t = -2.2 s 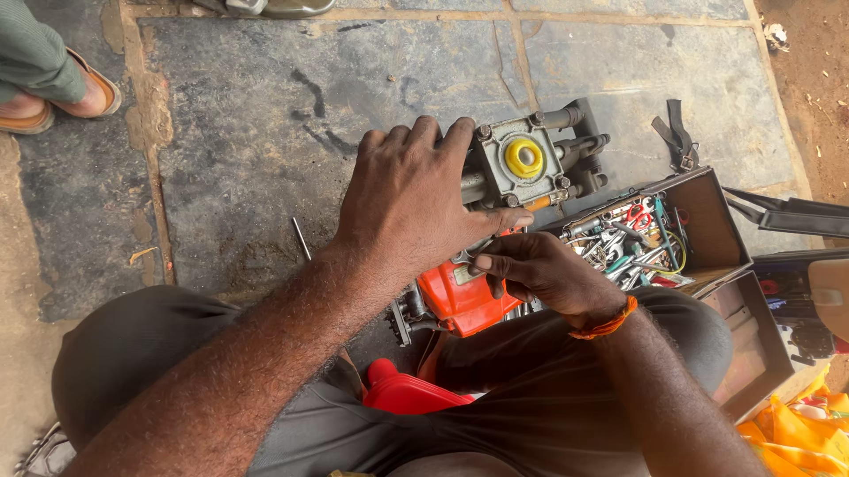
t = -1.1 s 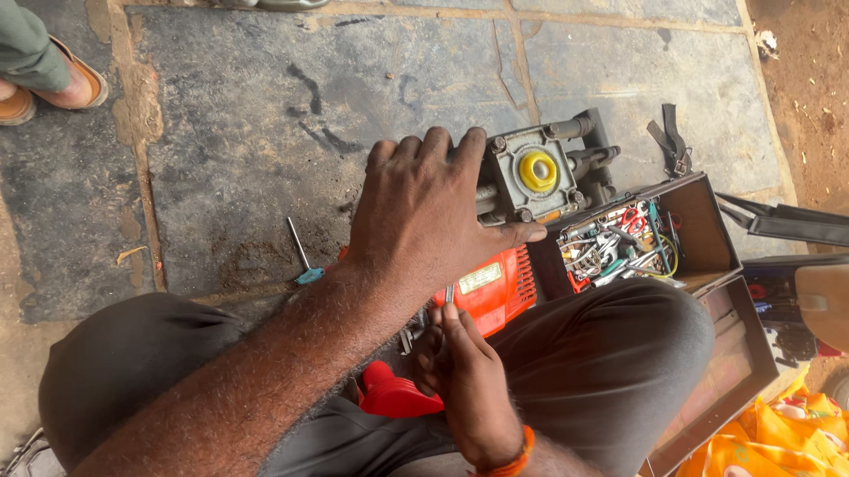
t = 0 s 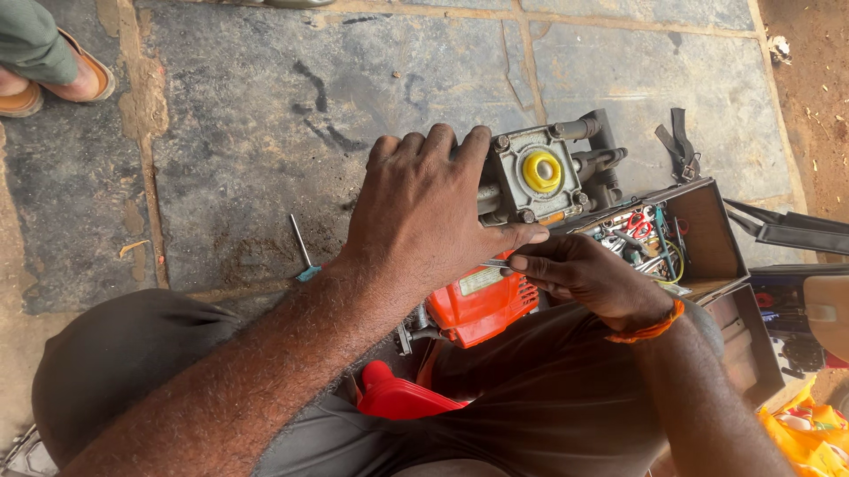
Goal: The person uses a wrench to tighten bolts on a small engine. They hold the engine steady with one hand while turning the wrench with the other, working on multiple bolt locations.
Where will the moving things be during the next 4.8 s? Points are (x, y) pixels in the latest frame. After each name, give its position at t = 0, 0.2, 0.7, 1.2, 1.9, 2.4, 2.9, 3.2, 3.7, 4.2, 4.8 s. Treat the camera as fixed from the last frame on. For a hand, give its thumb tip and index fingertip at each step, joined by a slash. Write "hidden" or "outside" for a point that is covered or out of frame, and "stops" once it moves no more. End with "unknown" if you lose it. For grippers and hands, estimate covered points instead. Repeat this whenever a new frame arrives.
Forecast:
silver wrench: (504, 264) (502, 264) (480, 291) (455, 320) (478, 309) (502, 277) (491, 307) (420, 321) (460, 327) (494, 313) (492, 310)
left hand: (534, 244)/(472, 139) (538, 247)/(474, 137) (540, 252)/(475, 140) (541, 250)/(475, 138) (541, 247)/(474, 139) (539, 248)/(474, 137) (545, 245)/(476, 135) (533, 246)/(469, 137) (537, 245)/(460, 136) (536, 241)/(453, 122) (540, 242)/(452, 130)
right hand: (517, 261)/(512, 274) (513, 264)/(527, 283) (517, 261)/(523, 273) (464, 327)/(428, 372) (477, 328)/(466, 330) (521, 281)/(507, 287) (500, 316)/(489, 352) (421, 327)/(381, 341) (459, 350)/(437, 358) (508, 326)/(483, 351) (510, 320)/(484, 341)

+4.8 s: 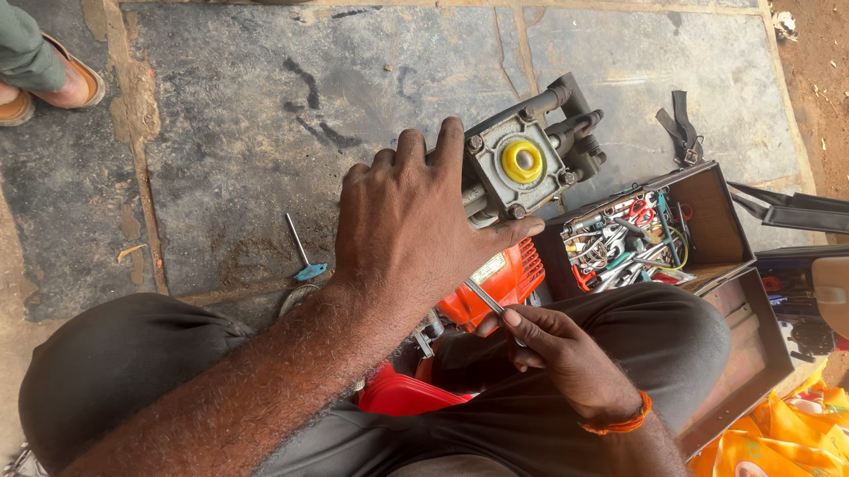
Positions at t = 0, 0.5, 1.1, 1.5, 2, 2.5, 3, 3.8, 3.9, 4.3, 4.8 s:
silver wrench: (491, 303) (489, 306) (416, 345) (486, 314) (498, 289) (507, 273) (502, 279) (460, 312) (467, 314) (474, 314) (476, 314)
left hand: (534, 235)/(441, 122) (535, 235)/(445, 125) (535, 233)/(441, 131) (533, 236)/(442, 139) (526, 237)/(435, 140) (531, 236)/(440, 136) (534, 239)/(442, 138) (528, 235)/(437, 134) (532, 235)/(436, 130) (533, 238)/(441, 138) (536, 238)/(440, 139)
right hand: (508, 313)/(483, 335) (509, 316)/(488, 348) (414, 350)/(377, 369) (504, 331)/(479, 344) (522, 296)/(503, 309) (521, 269)/(509, 281) (515, 277)/(501, 294) (470, 327)/(445, 363) (476, 326)/(453, 364) (485, 328)/(461, 362) (491, 327)/(467, 362)

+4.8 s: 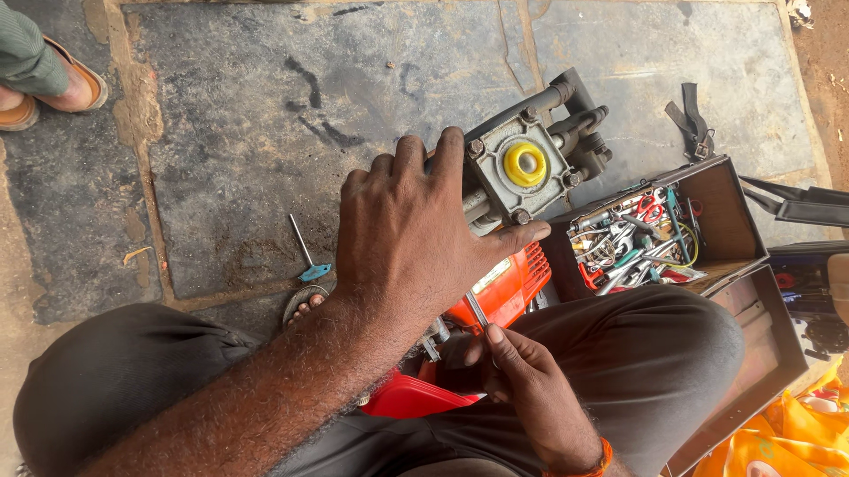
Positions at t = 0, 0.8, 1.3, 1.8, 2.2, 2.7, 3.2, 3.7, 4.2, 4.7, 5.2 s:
silver wrench: (480, 315) (473, 320) (428, 341) (481, 320) (487, 310) (464, 321) (438, 335) (487, 307) (467, 319) (441, 349) (484, 306)
right hand: (495, 328)/(472, 363) (484, 338)/(454, 369) (423, 344)/(384, 361) (492, 338)/(458, 356) (498, 322)/(464, 339) (470, 335)/(440, 369) (435, 349)/(395, 368) (500, 319)/(472, 340) (474, 334)/(446, 370) (435, 366)/(407, 381) (503, 316)/(471, 340)

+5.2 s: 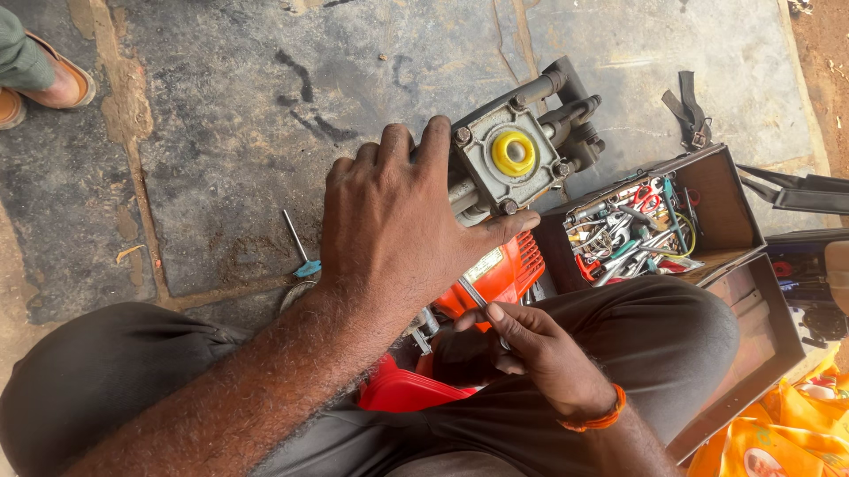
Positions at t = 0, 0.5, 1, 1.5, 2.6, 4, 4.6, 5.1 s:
silver wrench: (479, 299) (470, 307) (413, 350) (483, 301) (419, 324) (474, 306) (439, 318) (442, 332)
right hand: (497, 309)/(466, 333) (484, 319)/(462, 350) (407, 352)/(374, 377) (501, 312)/(477, 345) (408, 328)/(364, 358) (492, 316)/(468, 342) (434, 321)/(398, 358) (431, 349)/(407, 356)

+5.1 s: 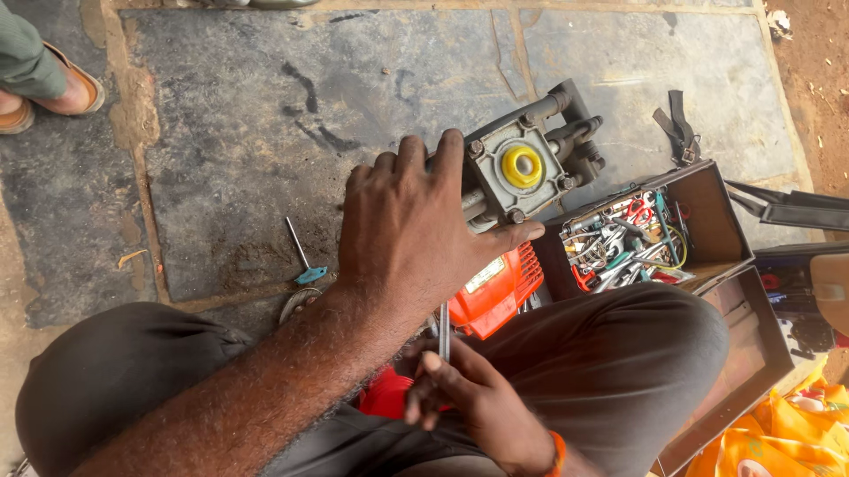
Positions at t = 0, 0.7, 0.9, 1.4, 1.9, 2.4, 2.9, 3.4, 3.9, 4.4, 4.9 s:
silver wrench: (444, 338) (475, 311) (457, 317) (428, 331) (474, 303) (469, 308) (425, 311) (470, 306) (477, 303) (412, 325) (464, 314)
left hand: (532, 238)/(441, 138) (532, 239)/(441, 138) (534, 235)/(441, 132) (525, 234)/(440, 133) (528, 235)/(441, 129) (527, 238)/(439, 132) (524, 235)/(441, 132) (530, 232)/(443, 126) (527, 235)/(444, 132) (529, 224)/(451, 103) (530, 233)/(450, 125)
right hand: (434, 354)/(409, 361) (495, 322)/(478, 355) (468, 328)/(438, 357) (422, 349)/(394, 373) (491, 315)/(465, 340) (485, 319)/(467, 347) (422, 322)/(379, 356) (484, 326)/(463, 359) (495, 316)/(482, 349) (402, 318)/(368, 347) (472, 332)/(449, 364)

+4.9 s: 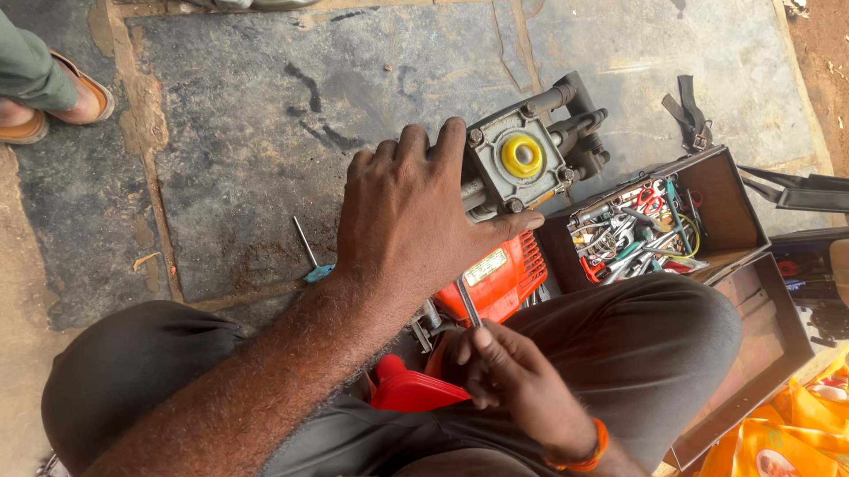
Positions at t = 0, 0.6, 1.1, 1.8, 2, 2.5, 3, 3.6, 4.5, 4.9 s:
silver wrench: (471, 309) (476, 298) (468, 302) (442, 324) (475, 313) (473, 300) (433, 320) (469, 319) (477, 303) (425, 301)
right hand: (479, 326)/(457, 359) (492, 311)/(477, 347) (486, 319)/(468, 352) (433, 340)/(404, 366) (491, 331)/(468, 355) (489, 309)/(469, 338) (426, 312)/(399, 347) (460, 347)/(439, 363) (496, 316)/(483, 360) (411, 311)/(374, 343)

